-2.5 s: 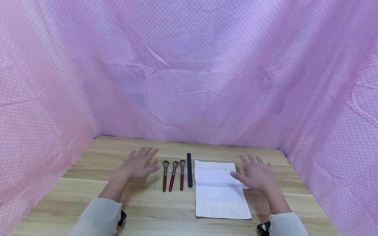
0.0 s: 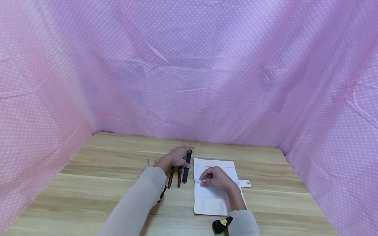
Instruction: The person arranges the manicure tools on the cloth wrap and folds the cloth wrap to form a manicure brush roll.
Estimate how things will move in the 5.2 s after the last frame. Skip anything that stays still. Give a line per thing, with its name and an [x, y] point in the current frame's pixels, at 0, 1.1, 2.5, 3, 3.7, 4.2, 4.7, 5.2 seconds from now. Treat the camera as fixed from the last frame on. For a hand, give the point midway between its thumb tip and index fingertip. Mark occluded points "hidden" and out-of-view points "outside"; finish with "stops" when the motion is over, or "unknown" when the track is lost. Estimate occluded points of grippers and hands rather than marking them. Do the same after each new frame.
black nail file: [187, 167] [187, 163] [198, 159] [198, 161] [198, 166] [198, 168] [198, 169] [198, 173]
left hand: [192, 158] [190, 148] [196, 147] [196, 147] [197, 152] [197, 154] [198, 155] [199, 159]

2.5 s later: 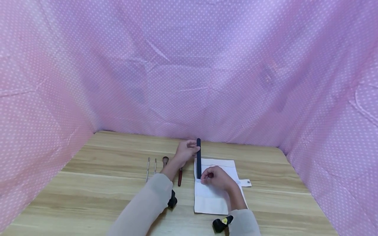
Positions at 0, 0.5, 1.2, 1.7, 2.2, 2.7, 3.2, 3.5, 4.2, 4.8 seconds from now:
black nail file: [199, 159] [198, 160] [198, 165] [198, 167] [198, 168] [199, 172] [199, 176] [198, 177] [199, 182] [199, 182]
left hand: [197, 146] [197, 146] [198, 151] [198, 153] [198, 154] [199, 158] [199, 163] [198, 162] [198, 167] [198, 168]

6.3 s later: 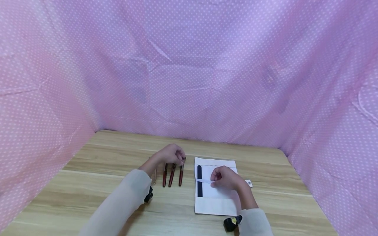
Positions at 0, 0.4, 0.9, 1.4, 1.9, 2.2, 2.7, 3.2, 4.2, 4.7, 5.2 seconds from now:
red-handled brush: [181, 171] [185, 171] [187, 170] [186, 169] [189, 163] [194, 160] [206, 162] [208, 163] [208, 169] [209, 173] [208, 177]
left hand: [182, 163] [185, 167] [189, 167] [189, 165] [192, 160] [196, 156] [207, 158] [209, 160] [208, 163] [207, 167] [208, 169]

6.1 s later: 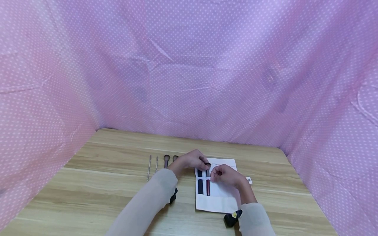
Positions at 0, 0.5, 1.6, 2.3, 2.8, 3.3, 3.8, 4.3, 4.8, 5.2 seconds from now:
red-handled brush: [175, 159] [175, 159] [175, 159] [175, 159] [175, 159] [175, 159] [181, 172] [188, 175] [190, 175] [189, 168]
left hand: [208, 169] [208, 173] [209, 175] [208, 170] [193, 159] [178, 162] [178, 169] [186, 173] [189, 174] [189, 168]
right hand: [213, 182] [214, 181] [220, 182] stops

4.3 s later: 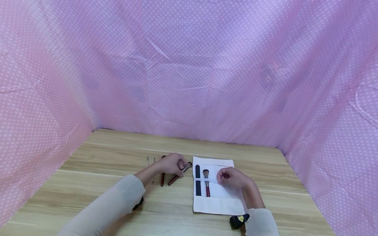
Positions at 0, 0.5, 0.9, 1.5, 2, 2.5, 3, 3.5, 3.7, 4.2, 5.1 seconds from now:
red-handled brush: [180, 174] [182, 173] [181, 167] [196, 161] [209, 161] [213, 163] [215, 168] [216, 170] [215, 171] [215, 174] [215, 180]
left hand: [184, 173] [186, 174] [186, 168] [200, 159] [208, 156] [211, 159] [214, 164] [216, 166] [216, 164] [215, 167] [215, 169]

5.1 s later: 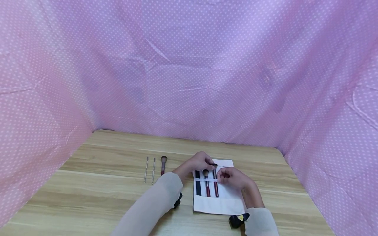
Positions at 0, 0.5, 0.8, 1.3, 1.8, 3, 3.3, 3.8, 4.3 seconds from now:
red-handled brush: [163, 170] [163, 170] [163, 170] [163, 170] [163, 170] [163, 170] [163, 170] [169, 174] [174, 175]
left hand: [215, 170] [215, 173] [215, 175] [215, 174] [207, 165] [172, 159] [165, 164] [170, 172] [176, 176]

